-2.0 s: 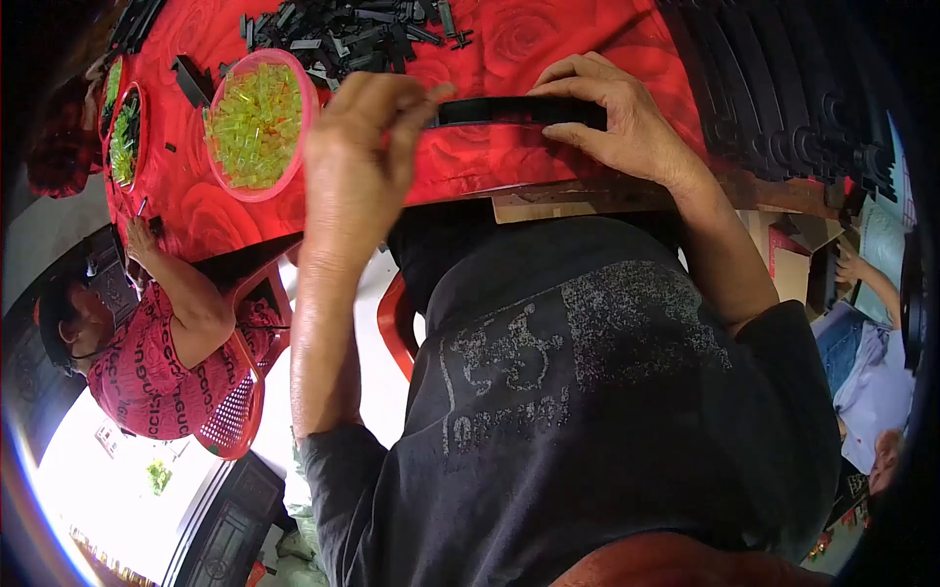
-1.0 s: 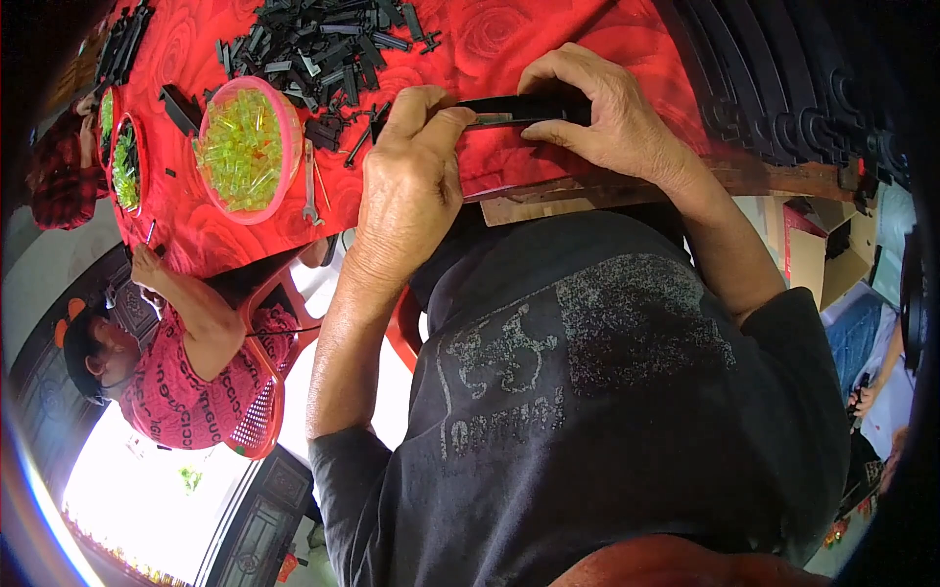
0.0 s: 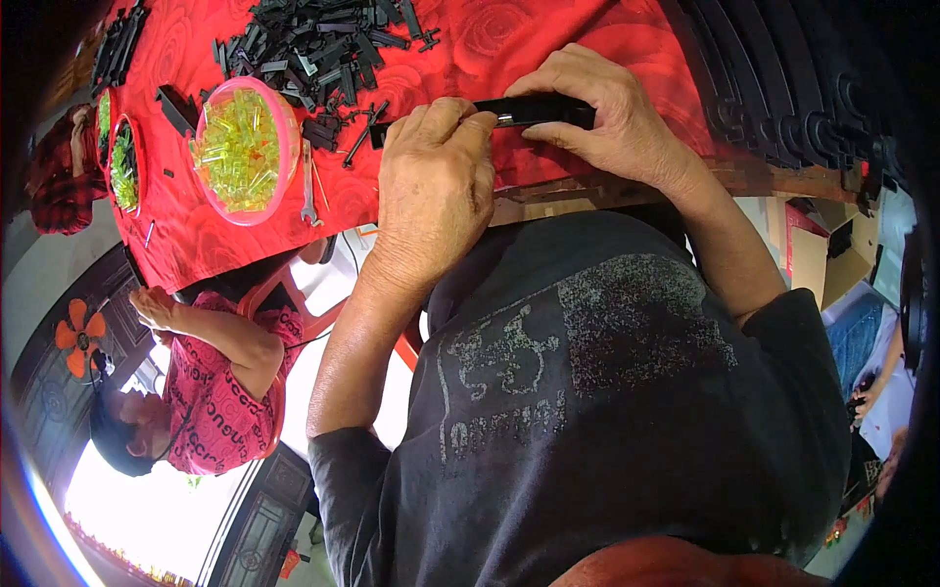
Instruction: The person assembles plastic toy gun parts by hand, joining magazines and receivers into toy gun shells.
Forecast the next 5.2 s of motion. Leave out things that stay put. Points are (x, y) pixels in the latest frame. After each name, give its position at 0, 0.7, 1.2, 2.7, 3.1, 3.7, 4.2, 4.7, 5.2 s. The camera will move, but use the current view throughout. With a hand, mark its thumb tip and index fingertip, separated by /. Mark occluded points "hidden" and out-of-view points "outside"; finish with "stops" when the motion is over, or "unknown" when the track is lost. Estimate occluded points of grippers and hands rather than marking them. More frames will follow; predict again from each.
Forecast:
long curved black plastic toy gun part: (485, 113) (484, 114) (487, 111) (497, 113) (494, 111) (505, 105) (512, 108) (507, 107) (516, 106)
left hand: (480, 146)/(488, 119) (492, 151)/(496, 120) (496, 142)/(495, 121) (488, 111)/(474, 86) (468, 111)/(470, 84) (501, 104)/(475, 87) (507, 105)/(486, 85) (488, 105)/(478, 86) (511, 109)/(490, 90)
right hand: (532, 135)/(515, 93) (531, 130)/(506, 94) (533, 127)/(508, 94) (538, 125)/(516, 94) stops

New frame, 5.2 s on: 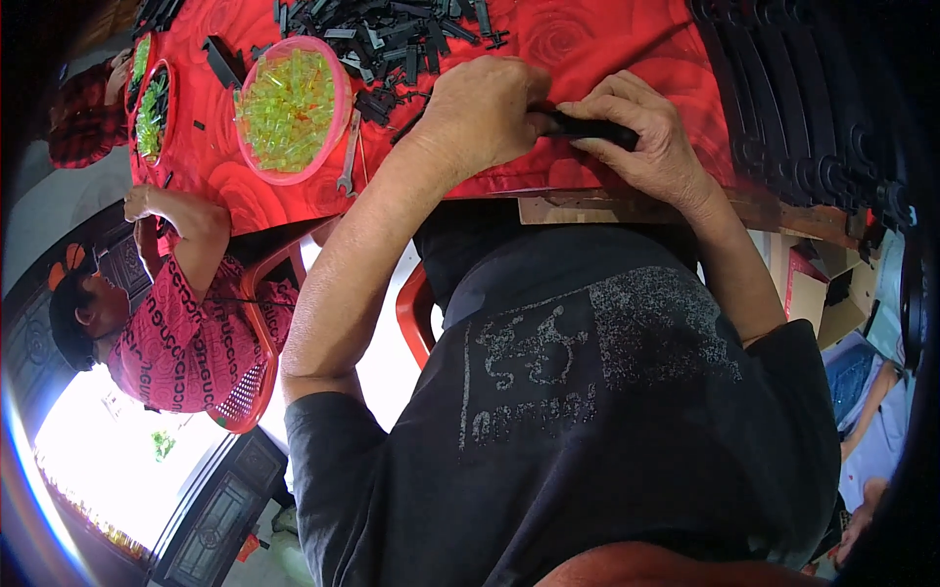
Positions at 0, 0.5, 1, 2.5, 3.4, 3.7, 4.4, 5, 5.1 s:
left hand: (542, 123)/(524, 103) (416, 67)/(398, 66) (439, 71)/(433, 71) (489, 128)/(498, 124) (512, 137)/(512, 132) (519, 140)/(521, 133) (534, 131)/(519, 132) (535, 139)/(524, 138) (539, 137)/(527, 134)

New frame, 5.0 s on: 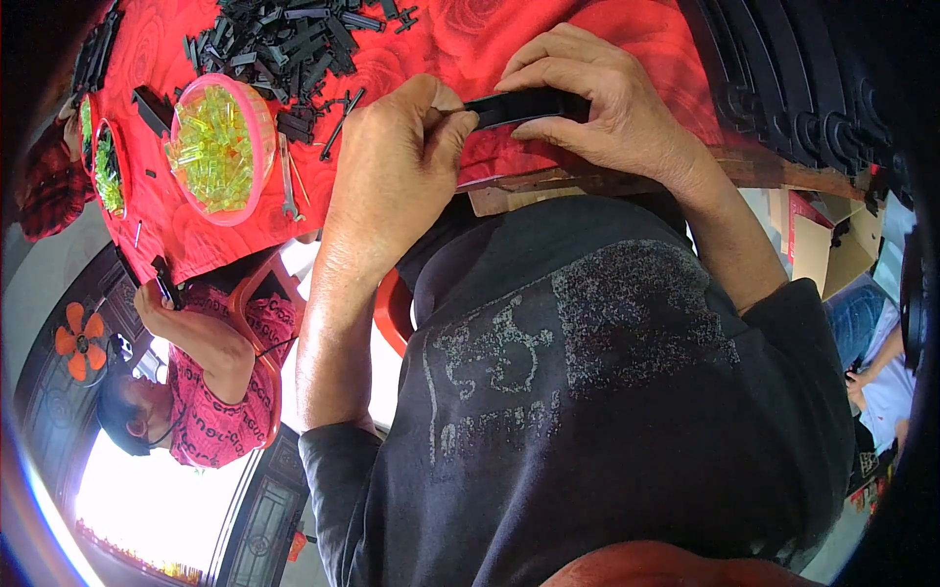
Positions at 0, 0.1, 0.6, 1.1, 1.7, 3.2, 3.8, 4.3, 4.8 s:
right hand: (527, 127)/(508, 87) (529, 128)/(509, 88) (536, 128)/(520, 91) (546, 126)/(526, 105) (543, 122)/(526, 103) (532, 121)/(519, 103) (533, 125)/(510, 103) (536, 122)/(528, 102) (533, 124)/(518, 102)

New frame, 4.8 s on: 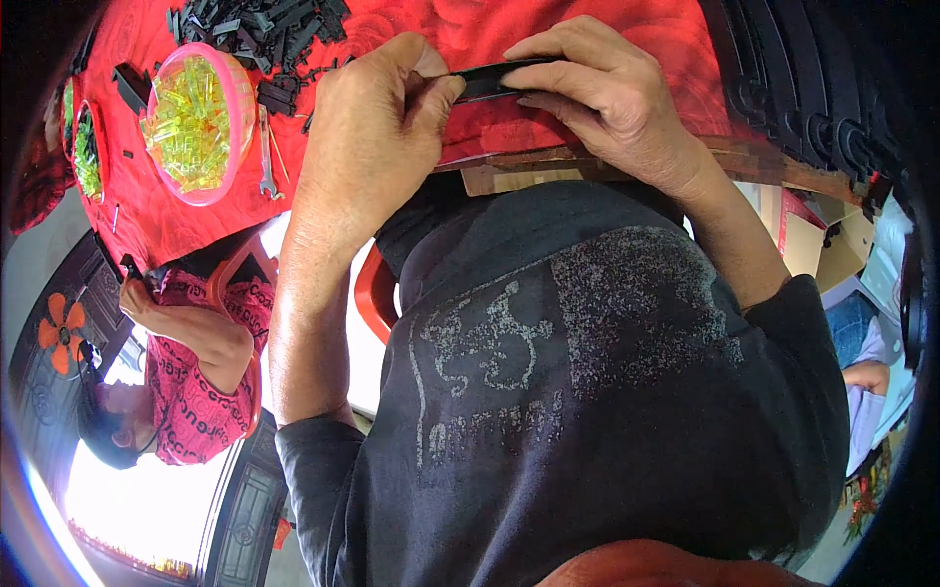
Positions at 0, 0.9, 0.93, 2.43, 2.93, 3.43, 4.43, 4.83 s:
long curved black plastic toy gun part: (483, 82) (471, 84) (470, 84) (479, 84) (476, 83) (475, 83) (481, 83) (464, 77)
left hand: (448, 84)/(431, 96) (427, 87)/(417, 103) (426, 88)/(416, 102) (444, 93)/(427, 101) (442, 90)/(423, 102) (445, 85)/(420, 86) (453, 89)/(432, 78) (442, 83)/(421, 75)
right hand: (533, 102)/(519, 77) (522, 101)/(494, 81) (522, 101)/(493, 81) (528, 104)/(521, 79) (523, 103)/(513, 76) (524, 99)/(499, 81) (511, 75)/(509, 57) (485, 75)/(495, 53)

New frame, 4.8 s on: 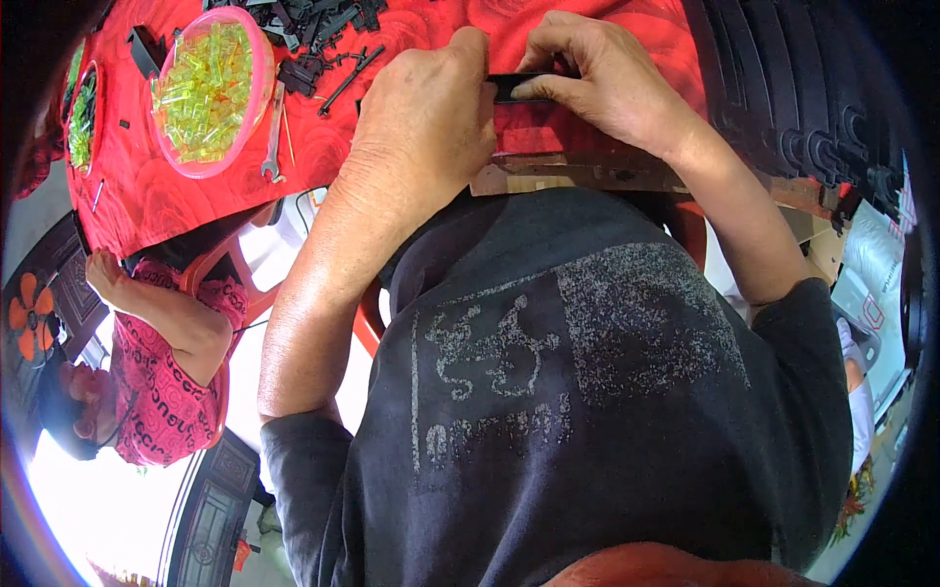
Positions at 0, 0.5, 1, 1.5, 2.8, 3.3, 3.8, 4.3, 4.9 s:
long curved black plastic toy gun part: (504, 87) (459, 92) (456, 94) (450, 96) (473, 106) (482, 104) stops
left hand: (486, 88)/(466, 78) (403, 96)/(398, 90) (428, 85)/(401, 54) (419, 105)/(398, 67) (427, 111)/(413, 86) (451, 109)/(424, 86) (468, 104)/(441, 83) (471, 105)/(439, 85) (478, 107)/(439, 83)
right hand: (521, 89)/(532, 70) (504, 90)/(512, 71) (494, 95)/(498, 77) (489, 98)/(497, 72) (511, 119)/(502, 80) (517, 116)/(522, 76) (514, 117)/(519, 78) (510, 118)/(512, 79) (512, 119)/(510, 99)

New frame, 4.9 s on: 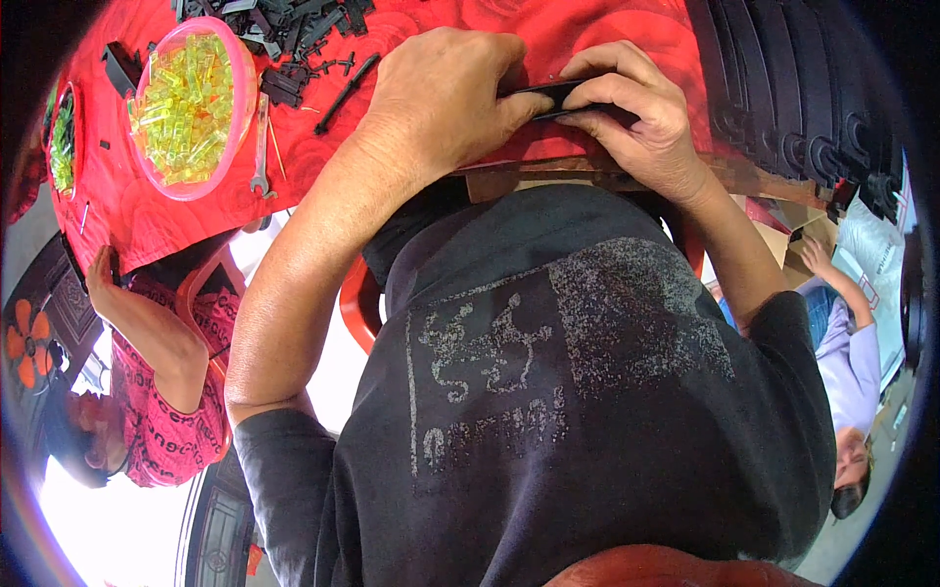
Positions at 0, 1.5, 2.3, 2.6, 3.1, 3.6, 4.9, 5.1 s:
long curved black plastic toy gun part: (549, 100) (546, 102) (552, 118) (567, 123) (572, 121) (574, 123) (557, 117) (567, 118)
left hand: (541, 103)/(501, 75) (528, 102)/(507, 71) (503, 126)/(504, 94) (516, 127)/(513, 96) (512, 132)/(518, 102) (525, 127)/(526, 97) (530, 115)/(531, 94) (542, 109)/(546, 87)
right hand: (573, 117)/(573, 99) (574, 118)/(562, 100) (600, 133)/(593, 113) (616, 137)/(610, 120) (623, 136)/(613, 118) (624, 136)/(612, 120) (598, 133)/(571, 115) (606, 132)/(585, 114)

